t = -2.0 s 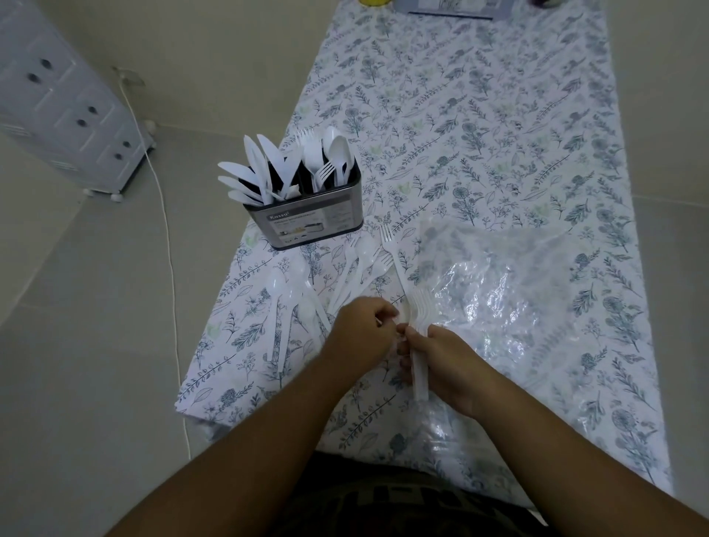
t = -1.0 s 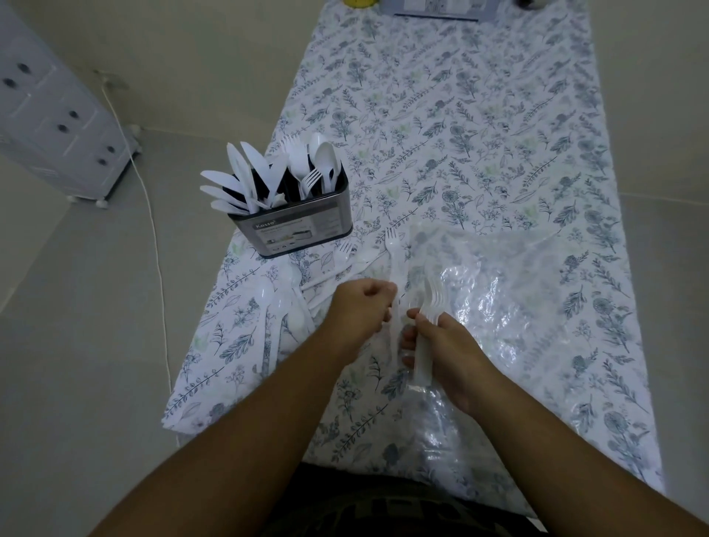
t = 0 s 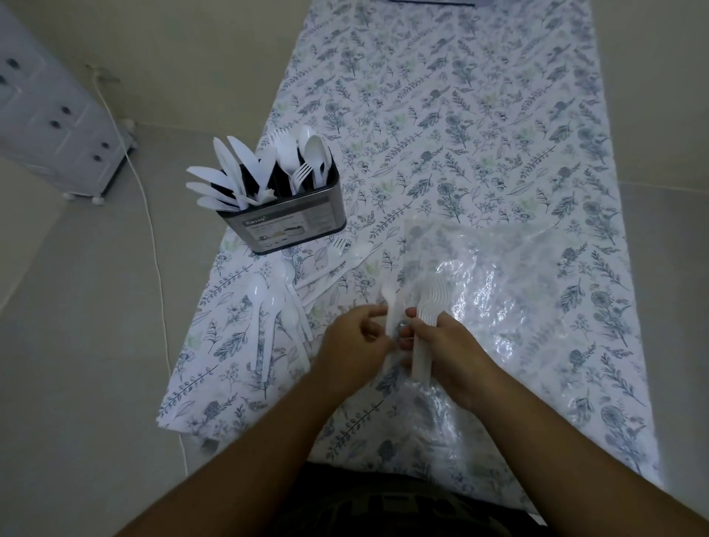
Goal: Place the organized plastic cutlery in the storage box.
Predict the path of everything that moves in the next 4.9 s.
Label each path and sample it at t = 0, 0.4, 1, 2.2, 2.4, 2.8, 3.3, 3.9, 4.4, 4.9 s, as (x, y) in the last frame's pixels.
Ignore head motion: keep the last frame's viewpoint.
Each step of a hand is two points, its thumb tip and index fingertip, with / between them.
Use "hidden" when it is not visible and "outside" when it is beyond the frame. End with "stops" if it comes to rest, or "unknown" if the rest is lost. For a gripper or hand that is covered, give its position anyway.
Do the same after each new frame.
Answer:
stack of white plastic forks: (425, 329) (392, 332) (382, 332) (403, 325) (393, 326) (394, 328) (395, 324) (378, 323) (354, 328) (320, 257)
white plastic fork: (390, 310) (357, 325) hidden hidden hidden hidden hidden hidden hidden hidden
left hand: (382, 336)/(386, 305) (379, 338)/(382, 312) (358, 339)/(361, 309) (358, 296)/(362, 285) (373, 321)/(379, 310) (318, 278)/(323, 271) (317, 277)/(323, 267) (359, 321)/(360, 301) (367, 334)/(363, 325) (320, 275)/(311, 245)
right hand: (410, 319)/(403, 313) (379, 328)/(373, 332) (371, 325)/(363, 322) (390, 320)/(381, 319) (383, 316)/(373, 316) (376, 329)/(371, 324) (378, 323)/(372, 319) (359, 315)/(361, 331) (357, 335)/(338, 369) (314, 271)/(295, 269)

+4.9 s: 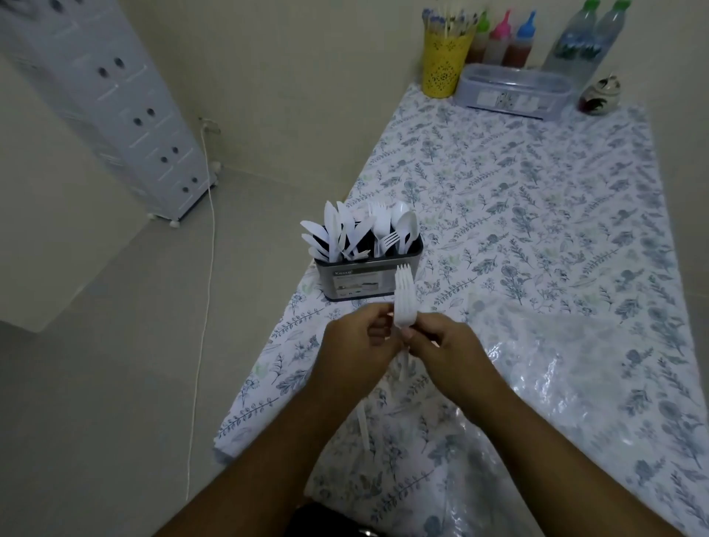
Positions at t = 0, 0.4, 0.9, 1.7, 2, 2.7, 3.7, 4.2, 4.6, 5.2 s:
stack of white plastic forks: (404, 316) (393, 188) (386, 230) (380, 237) stops
white plastic spoon: (331, 377) (331, 377) (331, 377) (336, 382) (392, 386) (412, 411) (428, 420) (443, 407) (469, 422) (444, 388)
white plastic spoon: (361, 415) (361, 415) (361, 415) (361, 415) (361, 415) (352, 389) hidden hidden hidden hidden
left hand: (406, 332)/(401, 305) (392, 209)/(383, 188) (373, 237)/(363, 224) (338, 386)/(331, 387) (348, 377)/(336, 374) (366, 395)/(353, 386) (361, 329)/(344, 322) (432, 378)/(435, 388) (404, 346)/(408, 329) (445, 394)/(443, 382)
right hand: (402, 328)/(386, 323) (393, 204)/(383, 185) (387, 232)/(403, 229) (360, 382)/(364, 379) (375, 360)/(366, 362) (394, 381)/(385, 377) (408, 394)/(402, 379) (431, 365)/(422, 363) (455, 397)/(452, 379) (433, 353)/(430, 350)

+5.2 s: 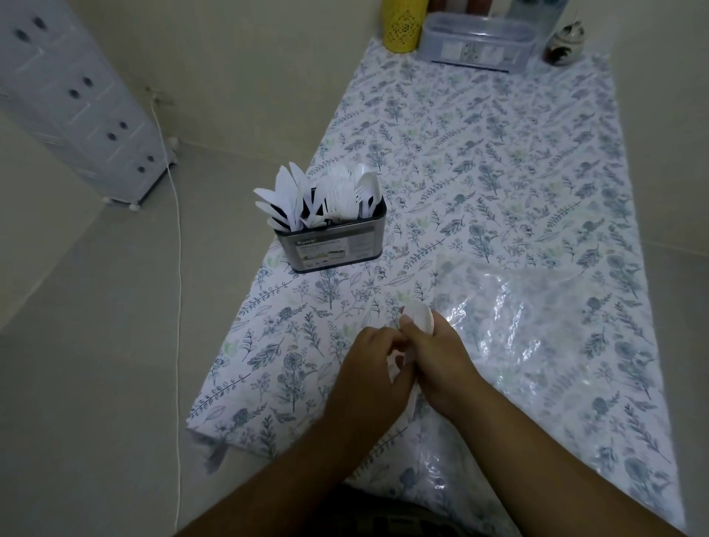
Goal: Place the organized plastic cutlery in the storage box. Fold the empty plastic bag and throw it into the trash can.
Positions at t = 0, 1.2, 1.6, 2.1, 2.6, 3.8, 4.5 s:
white plastic spoon: (413, 349) (377, 165) (370, 163) (373, 193) (374, 204) stops
clear plastic bag: (510, 371) (510, 371) (510, 371) (510, 371) (522, 380) (525, 435) (530, 399)
left hand: (413, 354)/(409, 342) (377, 149)/(371, 125) (365, 145)/(361, 127) (364, 175)/(366, 159) (484, 374)/(485, 332) (443, 365)/(443, 343) (503, 430)/(503, 378)
right hand: (400, 316)/(398, 313) (384, 151)/(388, 132) (374, 144)/(377, 123) (379, 194)/(390, 172) (540, 374)/(548, 351) (562, 416)/(573, 388) (528, 433)/(549, 390)

